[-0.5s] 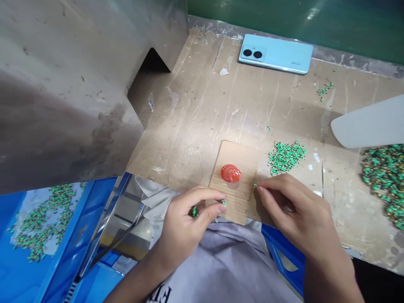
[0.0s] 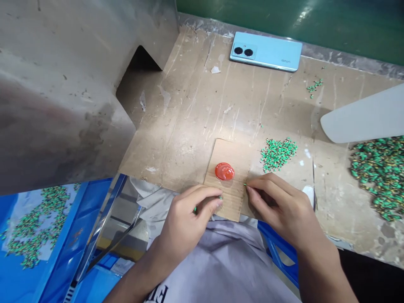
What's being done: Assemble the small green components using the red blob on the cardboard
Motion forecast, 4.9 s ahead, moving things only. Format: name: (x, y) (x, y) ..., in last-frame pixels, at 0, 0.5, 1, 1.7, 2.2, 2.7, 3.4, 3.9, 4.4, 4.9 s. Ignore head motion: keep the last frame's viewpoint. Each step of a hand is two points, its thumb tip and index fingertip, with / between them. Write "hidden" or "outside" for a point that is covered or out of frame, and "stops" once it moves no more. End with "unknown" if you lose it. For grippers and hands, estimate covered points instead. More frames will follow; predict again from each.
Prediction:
green and gold beaded component: (220, 197) (229, 216) (232, 219) (232, 223) (229, 224) (231, 225) (236, 228) (230, 222) (227, 214) hidden
tiny green pin: (245, 185) (239, 213) (234, 217) hidden hidden hidden hidden hidden hidden hidden
left hand: (216, 198)/(224, 198) (235, 216)/(231, 216) (247, 219)/(236, 218) (245, 223)/(235, 224) (244, 226)/(227, 223) (242, 226)/(231, 228) (237, 231)/(239, 228) (223, 221)/(233, 226) (222, 213)/(228, 214) (200, 189)/(195, 179)
right hand: (250, 188)/(246, 191) (242, 214)/(240, 220) (236, 216)/(234, 226) (235, 219)/(237, 231) (238, 225)/(231, 232) (233, 230)/(229, 233) (247, 232)/(239, 244) (240, 230)/(236, 243) (241, 225)/(235, 231) (378, 176)/(388, 179)

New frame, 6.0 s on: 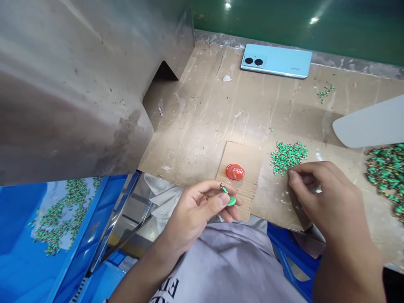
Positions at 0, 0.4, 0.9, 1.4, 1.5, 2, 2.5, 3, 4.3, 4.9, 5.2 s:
green and gold component with round disc: (229, 197) (229, 198) (231, 201) (236, 197) (234, 198) (229, 199) (229, 195) (224, 196) (238, 202) (250, 216) (249, 218)
tiny green pin: hidden (288, 169) (301, 167) (260, 201) (252, 201) (248, 202) (256, 190) (248, 172) (256, 181) (246, 206) (244, 208)
left hand: (237, 195)/(235, 196) (234, 195)/(242, 188) (236, 197)/(241, 195) (252, 198)/(251, 198) (254, 198)/(248, 202) (254, 194)/(242, 206) (231, 186)/(234, 186) (232, 188)/(228, 185) (237, 199)/(235, 190) (260, 218)/(249, 209) (258, 219)/(247, 210)
right hand: (292, 172)/(291, 174) (292, 170)/(290, 174) (304, 169)/(303, 163) (263, 199)/(261, 204) (255, 200)/(252, 205) (244, 204)/(251, 208) (259, 187)/(254, 198) (250, 173)/(249, 179) (255, 184)/(254, 188) (247, 206)/(248, 214) (245, 207)/(246, 215)

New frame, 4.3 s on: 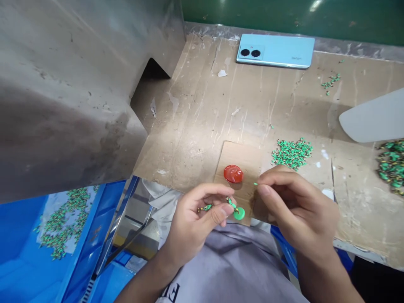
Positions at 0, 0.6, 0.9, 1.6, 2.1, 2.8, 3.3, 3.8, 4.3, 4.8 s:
green and gold component with round disc: (235, 209) (249, 225) (247, 227) (248, 234) (250, 234) (254, 238) (257, 246) (262, 249) (266, 253) (264, 254)
tiny green pin: (256, 184) (245, 214) (243, 215) (243, 222) hidden hidden hidden hidden hidden hidden
left hand: (235, 205)/(233, 196) (259, 228)/(247, 218) (258, 229)/(245, 219) (250, 237)/(237, 222) (248, 236)/(237, 223) (253, 244)/(241, 230) (260, 247)/(248, 234) (263, 249)/(254, 242) (273, 261)/(254, 247) (273, 262)/(250, 248)
right hand: (254, 188)/(253, 193) (246, 213)/(247, 222) (243, 214)/(245, 224) (246, 221)/(244, 230) (247, 224)/(244, 236) (246, 225)/(246, 239) (244, 235)/(247, 242) (248, 237)/(252, 248) (259, 255)/(259, 259) (260, 258)/(266, 262)

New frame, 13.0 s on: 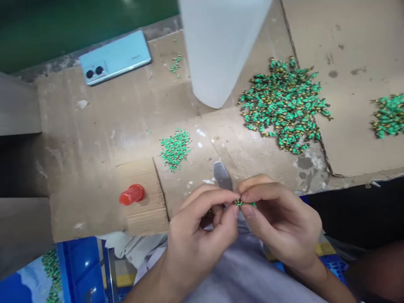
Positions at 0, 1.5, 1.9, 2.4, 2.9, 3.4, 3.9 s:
green and gold component with round disc: (243, 203) (108, 294) (104, 273) (113, 252) (124, 244) (115, 242) (122, 232)
tiny green pin: hidden hidden hidden hidden (127, 239) (173, 197) hidden
left hand: (233, 205)/(242, 203) (108, 297)/(107, 289) (109, 280)/(101, 281) (115, 257)/(107, 275) (130, 242)/(121, 239) (111, 243)/(117, 234) (117, 231)/(123, 229)
right hand: (237, 206)/(240, 208) outside/(98, 301) (107, 276)/(95, 290) (121, 250)/(113, 268) (132, 232)/(124, 251) (180, 195)/(177, 200) (149, 136)/(161, 137)

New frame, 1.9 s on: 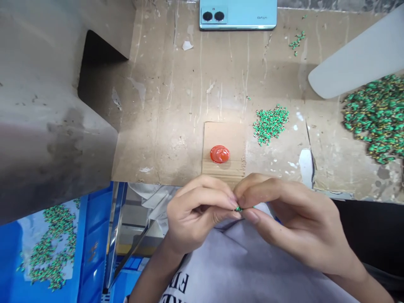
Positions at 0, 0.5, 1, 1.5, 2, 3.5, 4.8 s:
green and gold component with round disc: (239, 209) (231, 194) (230, 192) (229, 186) (216, 182) (230, 204) (224, 190)
tiny green pin: hidden hidden (246, 186) (259, 165) hidden hidden hidden
tiny green pin: hidden hidden hidden hidden hidden (234, 190) (231, 154)
left hand: (252, 215)/(240, 214) (233, 200)/(243, 211) (236, 191)/(228, 186) (231, 185)/(220, 181) (214, 179)/(213, 180) (245, 198)/(231, 198) (227, 182)/(222, 178)
right hand: (236, 212)/(241, 220) (237, 195)/(238, 208) (246, 182)/(254, 194) (273, 165)/(269, 168) (254, 97)/(251, 105) (239, 190)/(229, 196) (233, 154)/(236, 162)

